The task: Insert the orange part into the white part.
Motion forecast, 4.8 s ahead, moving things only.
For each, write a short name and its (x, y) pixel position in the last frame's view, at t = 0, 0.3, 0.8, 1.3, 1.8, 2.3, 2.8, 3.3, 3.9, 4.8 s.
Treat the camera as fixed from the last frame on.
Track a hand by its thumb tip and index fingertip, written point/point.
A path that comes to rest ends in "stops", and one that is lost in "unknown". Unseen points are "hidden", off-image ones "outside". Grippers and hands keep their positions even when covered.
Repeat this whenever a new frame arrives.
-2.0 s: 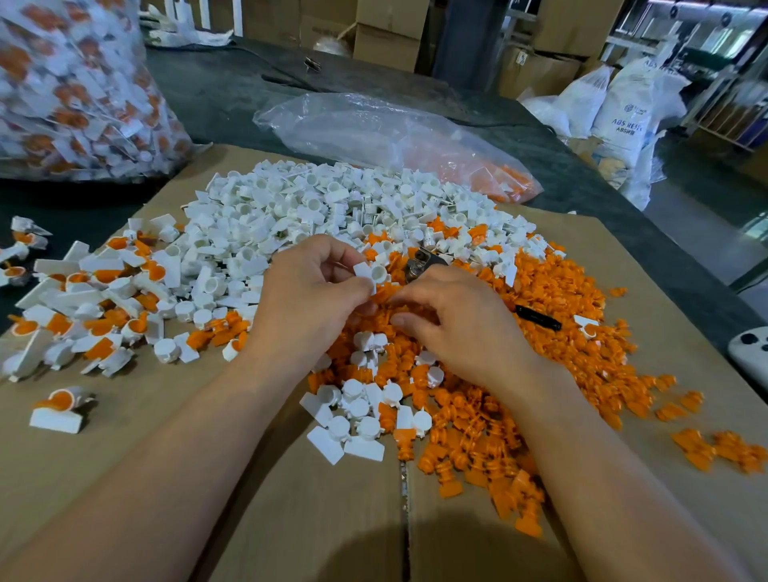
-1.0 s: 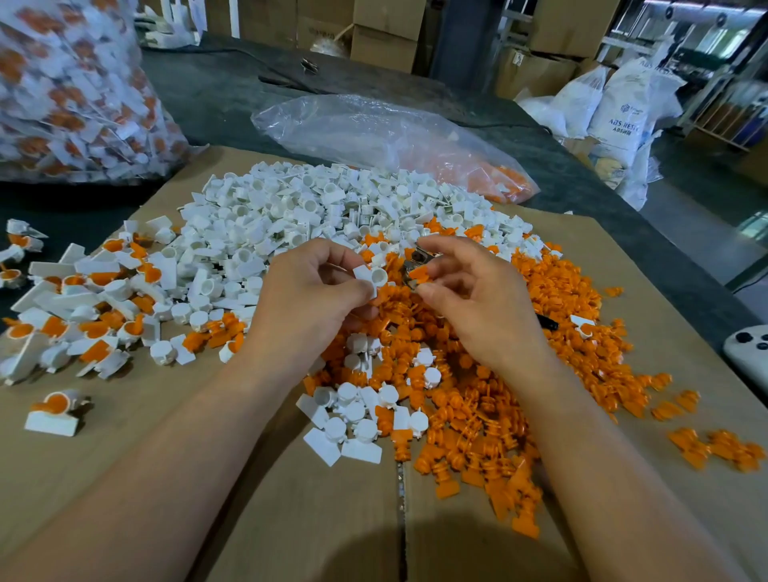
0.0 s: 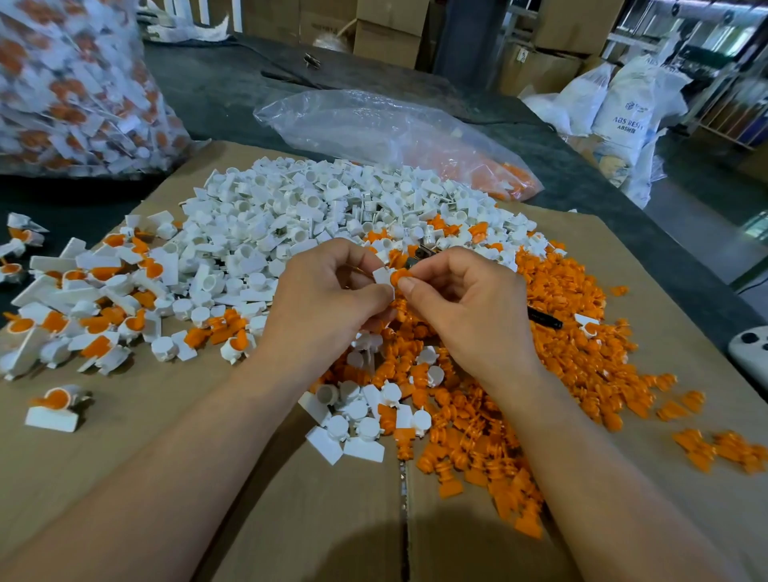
left hand: (391, 291)/(386, 274) (391, 288)/(392, 278) (393, 284)/(399, 279) (396, 289)/(405, 284) (392, 281)/(400, 282) (386, 289)/(389, 283) (390, 296)/(395, 290) (391, 290)/(393, 285) (398, 291)/(402, 288) (393, 295)/(390, 284)
right hand: (393, 279)/(403, 279) (399, 277)/(403, 285) (405, 277)/(402, 277) (406, 281)/(408, 292) (402, 282)/(402, 293) (388, 292)/(391, 236) (394, 291)/(395, 238) (390, 298)/(404, 232) (392, 299)/(394, 248) (401, 291)/(394, 257)

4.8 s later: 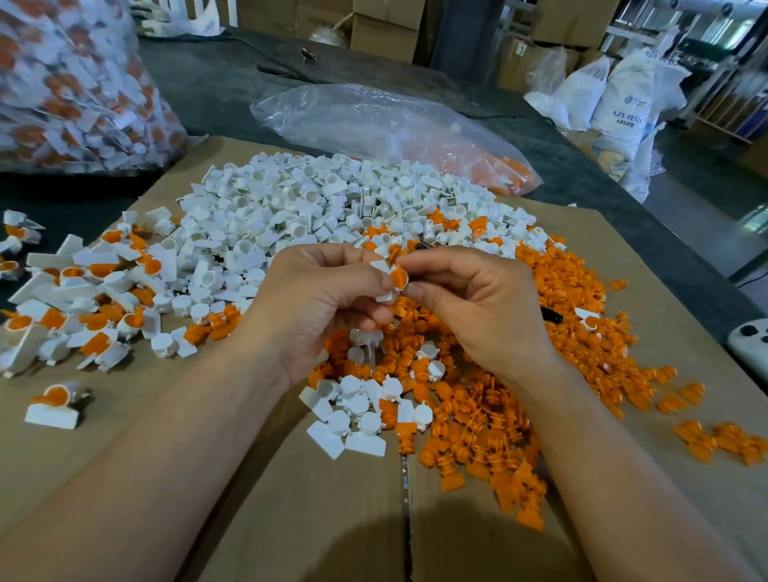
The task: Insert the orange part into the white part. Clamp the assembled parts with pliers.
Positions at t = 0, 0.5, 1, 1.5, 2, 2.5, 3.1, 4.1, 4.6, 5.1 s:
pliers with cloth-wrapped handle: (551, 314) (551, 314) (459, 294) (492, 234) (451, 254) (428, 270) (427, 273) (414, 282) (424, 273) (461, 269)
white plastic part: (384, 271) (377, 264) (376, 265) (365, 245) (348, 229) (344, 224) (344, 226) (337, 231) (340, 233) (394, 272)
orange plastic part: (398, 277) (390, 268) (391, 270) (381, 244) (365, 225) (361, 220) (362, 224) (354, 231) (357, 231) (409, 272)
left hand: (393, 289)/(391, 278) (386, 279)/(376, 269) (386, 280)/(378, 270) (377, 253)/(373, 246) (364, 233)/(359, 224) (365, 228)/(359, 221) (369, 231)/(361, 222) (352, 239)/(350, 231) (358, 243)/(351, 236) (391, 268)/(403, 251)
right hand: (402, 285)/(395, 251) (455, 301)/(481, 263) (442, 326)/(471, 279) (488, 268)/(481, 256) (435, 276)/(440, 244) (414, 289)/(418, 245) (411, 293)/(428, 289) (397, 302)/(410, 295) (402, 294)/(433, 286) (437, 286)/(478, 264)

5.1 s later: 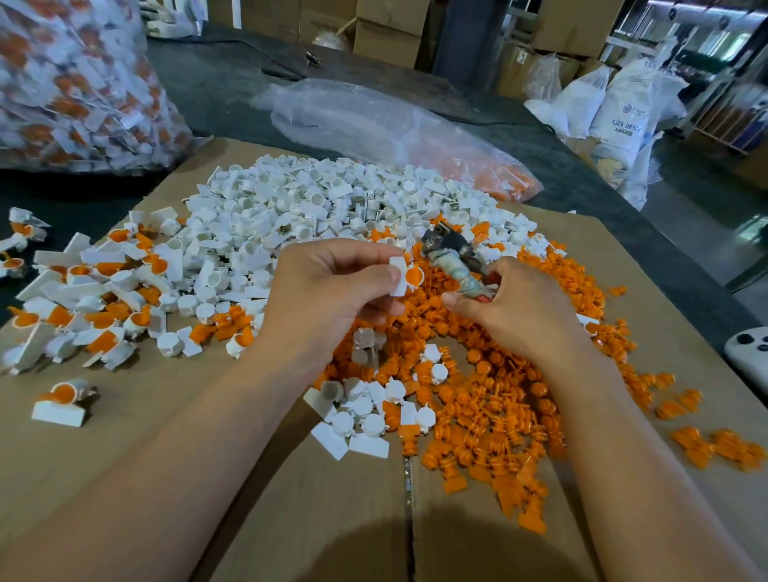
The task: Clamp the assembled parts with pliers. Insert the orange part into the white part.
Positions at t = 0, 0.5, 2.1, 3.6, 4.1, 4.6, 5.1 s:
pliers with cloth-wrapped handle: (466, 274) (458, 288) (454, 292) (463, 299) (559, 321) stops
left hand: (396, 271)/(409, 255) (401, 283)/(415, 266) (218, 204)/(222, 194) (368, 285)/(369, 273) (373, 286)/(379, 262) (375, 286)/(379, 262) (384, 286)/(385, 273)
right hand: (439, 290)/(480, 268) (427, 307)/(471, 281) (422, 310)/(467, 271) (428, 298)/(465, 268) (398, 285)/(385, 265) (415, 271)/(399, 249) (407, 272)/(413, 263)

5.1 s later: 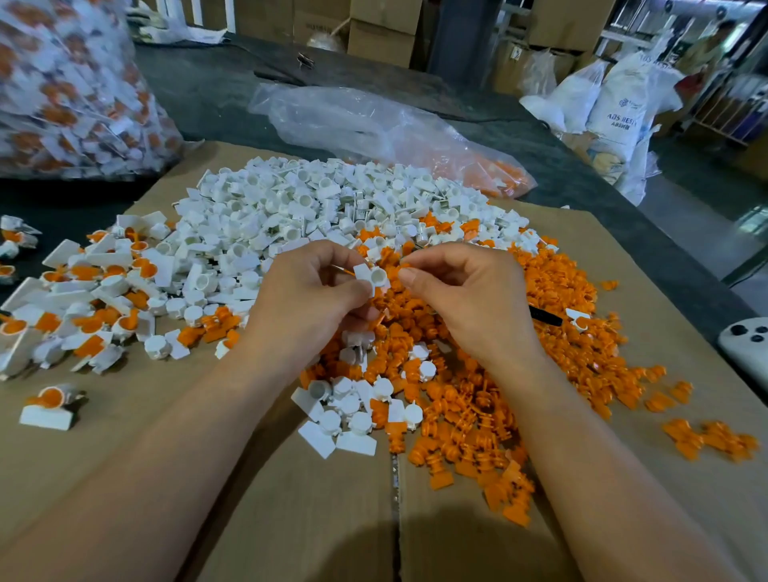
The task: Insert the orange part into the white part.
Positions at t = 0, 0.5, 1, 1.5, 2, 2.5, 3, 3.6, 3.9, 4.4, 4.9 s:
white plastic part: (371, 277) (373, 272) (378, 273) (381, 277) (374, 267) (382, 275) (383, 276) (365, 260) (370, 268) (369, 271) (371, 265)
orange plastic part: (400, 271) (388, 275) (390, 276) (391, 278) (388, 272) (393, 277) (393, 279) (382, 269) (387, 276) stops
left hand: (371, 285)/(371, 271) (380, 282)/(379, 268) (386, 273)/(392, 267) (389, 276)/(398, 269) (378, 272)/(391, 258) (398, 273)/(414, 257) (395, 274)/(406, 260) (375, 273)/(375, 263) (380, 283)/(383, 273) (379, 285)/(382, 275) (387, 279)/(373, 270)
right hand: (393, 269)/(397, 261) (390, 270)/(386, 265) (392, 271)/(392, 269) (388, 276)/(387, 285) (385, 273)/(384, 266) (394, 273)/(391, 274) (393, 276)/(393, 280) (380, 282)/(390, 234) (380, 288)/(383, 235) (379, 291)/(385, 235) (377, 296)/(393, 234)

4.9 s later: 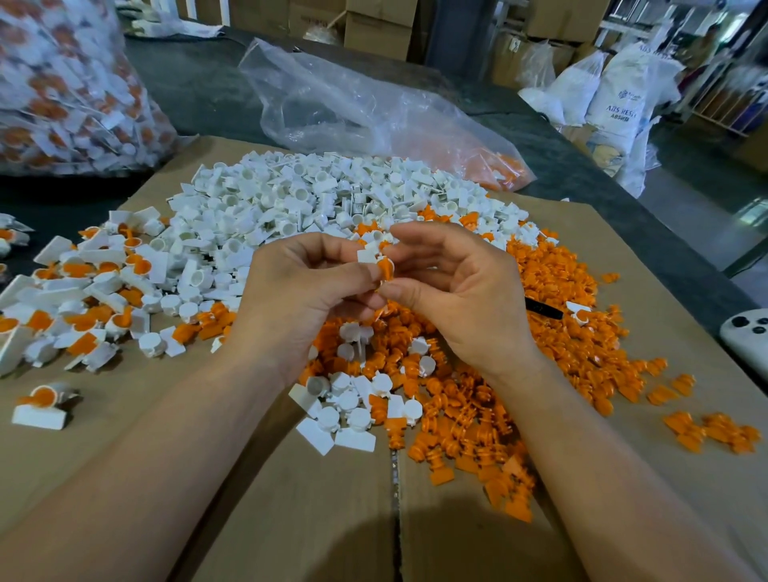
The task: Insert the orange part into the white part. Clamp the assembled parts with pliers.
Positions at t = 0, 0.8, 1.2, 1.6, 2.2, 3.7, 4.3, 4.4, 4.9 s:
pliers with cloth-wrapped handle: (544, 308) (544, 308) (544, 308) (544, 308) (451, 295) (415, 262) (415, 267) (412, 268) (405, 273)
white plastic part: (370, 258) (370, 260) (371, 261) (361, 254) (361, 254) (328, 211) (328, 216) (327, 217) (323, 224)
orange plastic part: (386, 269) (385, 267) (388, 268) (377, 259) (377, 259) (347, 210) (348, 213) (347, 215) (341, 222)
left hand: (386, 272)/(372, 264) (382, 272)/(369, 266) (383, 274)/(373, 270) (372, 267)/(354, 263) (374, 265)/(361, 272) (345, 219)/(336, 217) (350, 224)/(339, 220) (348, 225)/(339, 222) (338, 229)/(334, 228)
right hand: (376, 289)/(392, 225) (383, 284)/(390, 236) (385, 279)/(387, 235) (463, 261)/(475, 243) (433, 324)/(467, 277) (397, 281)/(402, 250) (389, 288)/(404, 279) (390, 288)/(401, 280) (387, 298)/(396, 291)

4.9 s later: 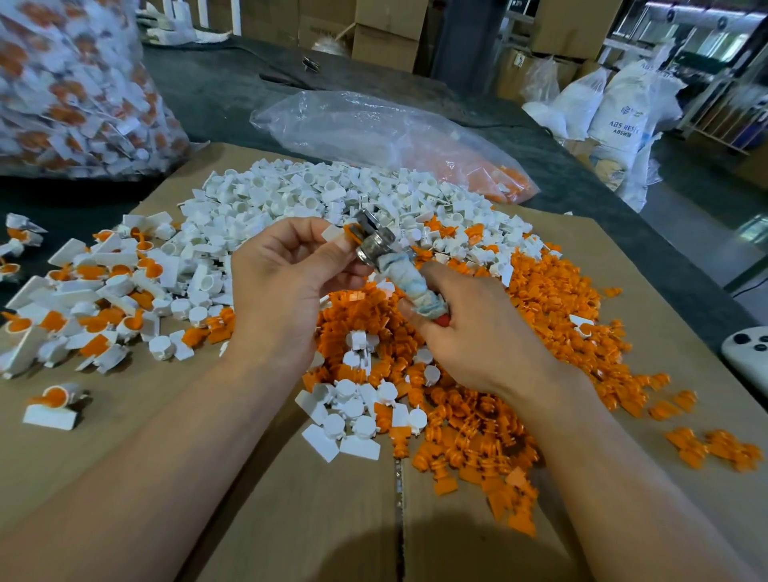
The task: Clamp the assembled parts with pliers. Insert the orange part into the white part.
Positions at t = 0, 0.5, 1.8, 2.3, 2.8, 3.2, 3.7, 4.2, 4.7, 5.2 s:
pliers with cloth-wrapped handle: (415, 286) (410, 287) (457, 283) (452, 292) (451, 293) (451, 293) (450, 297) (434, 276) stops
white plastic part: hidden hidden hidden hidden hidden (331, 271) (337, 268) (352, 245) (374, 262) (384, 264)
left hand: (347, 239)/(345, 238) (346, 237)/(344, 238) (324, 236)/(329, 241) unknown
right hand: (394, 307)/(402, 300) (392, 309)/(404, 303) (428, 299)/(469, 264) (421, 312)/(460, 262) (421, 312)/(459, 261) (421, 316)/(461, 263) (420, 316)/(458, 266) (426, 276)/(437, 252) (401, 344)/(387, 326) (401, 345)/(381, 319)

